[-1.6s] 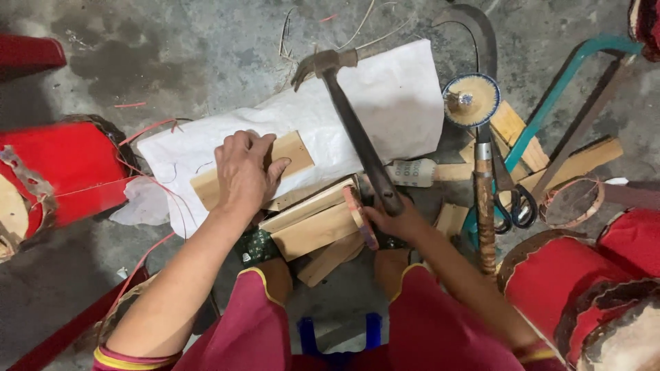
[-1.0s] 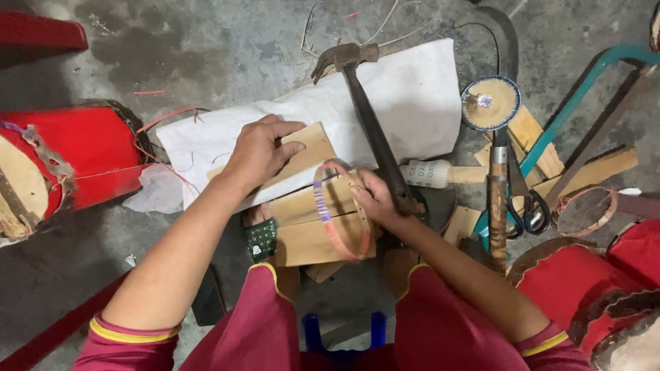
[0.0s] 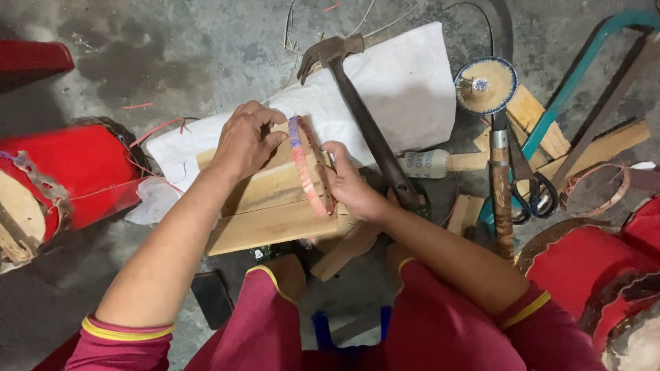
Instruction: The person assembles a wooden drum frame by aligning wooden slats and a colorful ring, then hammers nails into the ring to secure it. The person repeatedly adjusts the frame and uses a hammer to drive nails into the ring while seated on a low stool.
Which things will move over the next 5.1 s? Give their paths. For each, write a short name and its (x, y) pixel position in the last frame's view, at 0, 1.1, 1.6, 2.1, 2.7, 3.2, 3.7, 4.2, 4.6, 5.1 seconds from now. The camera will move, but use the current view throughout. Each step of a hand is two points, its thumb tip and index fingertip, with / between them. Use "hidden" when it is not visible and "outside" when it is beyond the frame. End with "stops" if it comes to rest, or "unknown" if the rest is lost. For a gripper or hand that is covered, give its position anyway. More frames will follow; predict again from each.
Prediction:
wooden slat frame with colorful ring: (278, 196) (284, 204) (289, 202) (289, 201) (286, 200) (294, 194) (291, 191) (279, 192) stops
single wooden slat: (258, 153) (265, 161) (252, 161) (256, 160) (250, 157) (249, 161) (248, 162) (255, 160) (257, 156) (259, 154)
left hand: (285, 138)/(283, 123) (297, 124)/(294, 128) (293, 145)/(291, 147) (315, 143)/(312, 145) (312, 140)/(308, 146) (307, 143)/(303, 139) (306, 141)/(305, 139) (207, 183)/(212, 192) (222, 184)/(227, 195) (227, 182)/(226, 196)
right hand: (318, 167)/(321, 150) (318, 170)/(319, 128) (312, 163)/(312, 126) (311, 162)/(317, 130) (332, 162)/(326, 140) (332, 147)/(321, 139) (307, 141)/(311, 141) (310, 153)/(316, 147) stops

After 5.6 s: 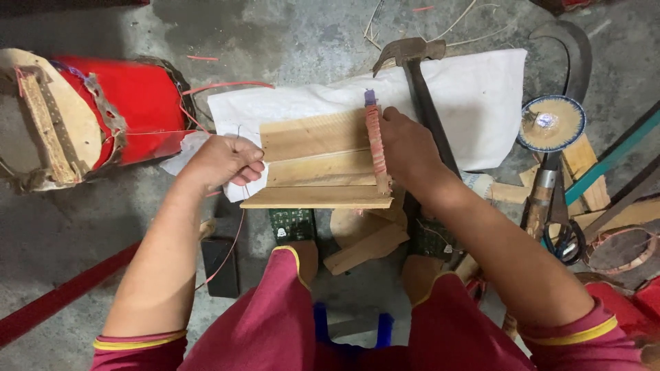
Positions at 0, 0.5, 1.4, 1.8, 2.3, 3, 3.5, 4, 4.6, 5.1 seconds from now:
claw hammer: (427, 110) (427, 110) (427, 110) (427, 110) (427, 110) (427, 110) (427, 110) (427, 110) (446, 101) (411, 164)
wooden slat frame with colorful ring: (325, 172) (326, 175) (328, 176) (329, 176) (326, 174) (335, 181) (332, 181) (332, 187) stops
single wooden slat: (313, 135) (315, 135) (314, 134) (314, 136) (307, 140) (301, 142) (306, 140) (302, 144) (297, 145) (294, 143)
left hand: (263, 155)/(264, 162) (273, 156)/(266, 172) (273, 156)/(267, 170) (277, 162)/(268, 169) (340, 144)/(348, 131) (360, 130)/(358, 133) (366, 129)/(365, 124) (358, 139)/(356, 135) (357, 140)/(350, 145) (354, 142)/(349, 151)
right hand: (374, 141)/(373, 135) (372, 138)/(372, 132) (363, 140)/(368, 135) (368, 138)/(368, 131) (365, 133)/(360, 125) (368, 125)/(361, 123) (375, 124)/(368, 117) (374, 145)/(370, 135) (446, 128)/(445, 92) (426, 199)/(422, 166)

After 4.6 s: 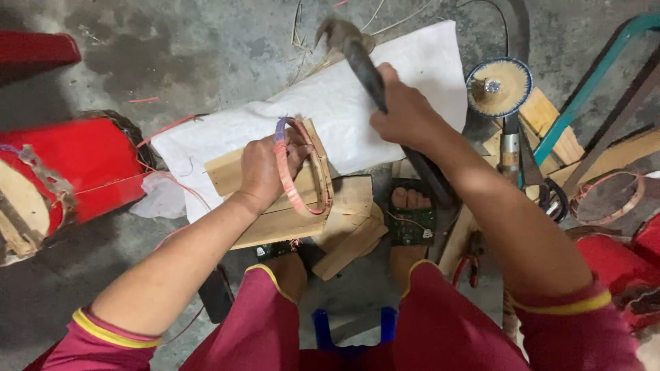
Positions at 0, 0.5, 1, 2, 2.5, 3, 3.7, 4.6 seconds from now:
claw hammer: (376, 91) (353, 162) (343, 167) (336, 168) (348, 158) (372, 123) (390, 137) (390, 137)
wooden slat frame with colorful ring: (287, 202) (286, 202) (284, 196) (279, 193) (280, 194) (284, 201) (303, 218) (305, 226)
single wooden slat: (243, 166) (241, 165) (240, 164) (235, 164) (234, 162) (234, 166) (264, 156) (265, 155)
right hand: (380, 119)/(372, 82) (370, 195)/(364, 162) (361, 197)/(355, 162) (354, 195)/(350, 161) (363, 192)/(360, 156) (379, 150)/(387, 121) (335, 185)/(331, 167) (341, 190)/(348, 200)

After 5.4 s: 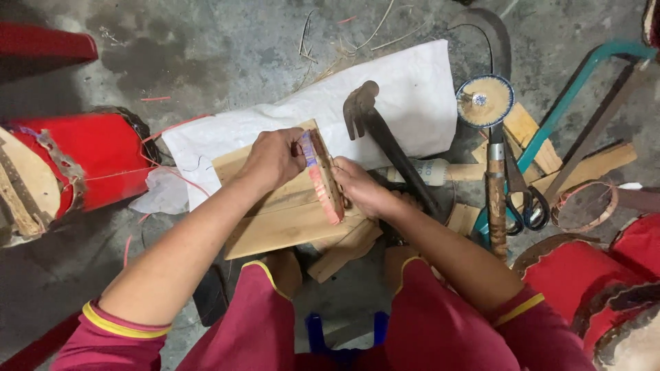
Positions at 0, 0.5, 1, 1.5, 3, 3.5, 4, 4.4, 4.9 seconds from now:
claw hammer: (388, 144) (388, 144) (388, 144) (388, 144) (388, 144) (388, 144) (379, 133) (380, 132) (336, 147)
wooden slat frame with colorful ring: (289, 208) (300, 201) (289, 201) (290, 200) (291, 197) (284, 193) stops
left hand: (301, 160)/(303, 156) (309, 155)/(304, 148) (311, 148)/(309, 140) (314, 146)/(312, 146) (313, 143)/(311, 147) (310, 143)/(306, 147) (305, 140)/(302, 141) (307, 145)/(300, 146) (300, 143)/(297, 147)
right hand: (330, 165)/(330, 175) (323, 163)/(321, 174) (321, 165)/(319, 175) (322, 166)/(318, 176) (321, 165)/(316, 174) (320, 164)/(316, 173) (376, 157)/(387, 133) (373, 158)/(385, 120) (343, 172)/(346, 133)

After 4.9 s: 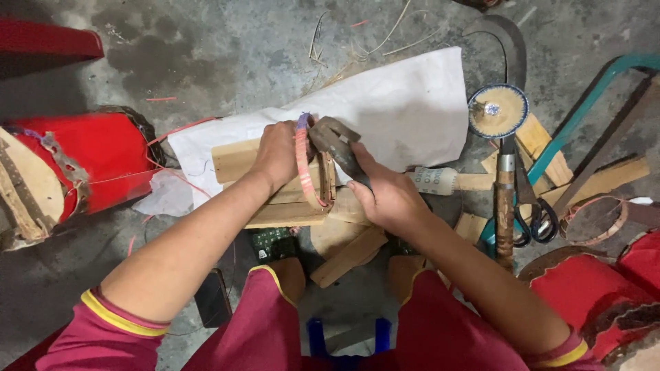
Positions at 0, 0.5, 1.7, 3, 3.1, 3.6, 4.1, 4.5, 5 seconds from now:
wooden slat frame with colorful ring: (291, 195) (290, 194) (286, 189) (282, 187) (282, 189) (285, 188) (282, 192) (285, 185) (282, 183)
left hand: (307, 150)/(304, 153) (307, 150)/(304, 155) (305, 151)/(302, 151) (306, 151)/(301, 145) (305, 151)/(302, 145) (303, 153)/(300, 148) (307, 158)/(303, 154) (305, 159)/(298, 148) (301, 163)/(296, 154)
right hand: (353, 183)/(356, 143) (347, 181)/(351, 142) (346, 188)/(352, 149) (351, 193)/(352, 157) (351, 190)/(349, 154) (353, 193)/(354, 157) (352, 194)/(355, 160) (353, 188)/(355, 162) (353, 184)/(356, 155)

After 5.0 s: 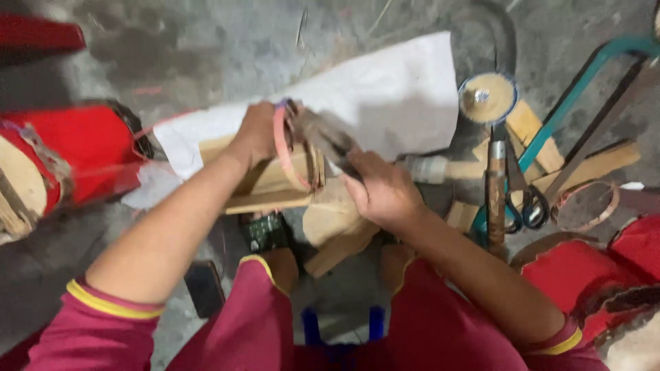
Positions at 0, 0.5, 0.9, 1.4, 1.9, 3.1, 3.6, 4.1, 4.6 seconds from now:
claw hammer: (332, 142) (420, 146) (448, 159) (449, 181) stops
wooden slat frame with colorful ring: (273, 179) (277, 187) (277, 185) (280, 210) (295, 215) (318, 174) (318, 155) (313, 143) (310, 140)
single wooden slat: (235, 147) (236, 158) (243, 154) (249, 164) (283, 157) (267, 182) (266, 157) (261, 144) (262, 144)
left hand: (292, 159)/(287, 150) (298, 149)/(289, 128) (308, 148)/(299, 123) (317, 162)/(317, 159) (286, 172)/(304, 138) (278, 151)/(278, 141) (270, 180)/(292, 152) (268, 196)/(278, 177) (261, 175)/(287, 156)
right hand: (342, 178)/(345, 149) (418, 168)/(431, 144) (414, 184)/(422, 163) (314, 178)/(317, 155) (330, 189)/(328, 161) (333, 171)/(326, 161) (337, 154)/(327, 148) (342, 160)/(328, 131) (333, 175)/(322, 141)

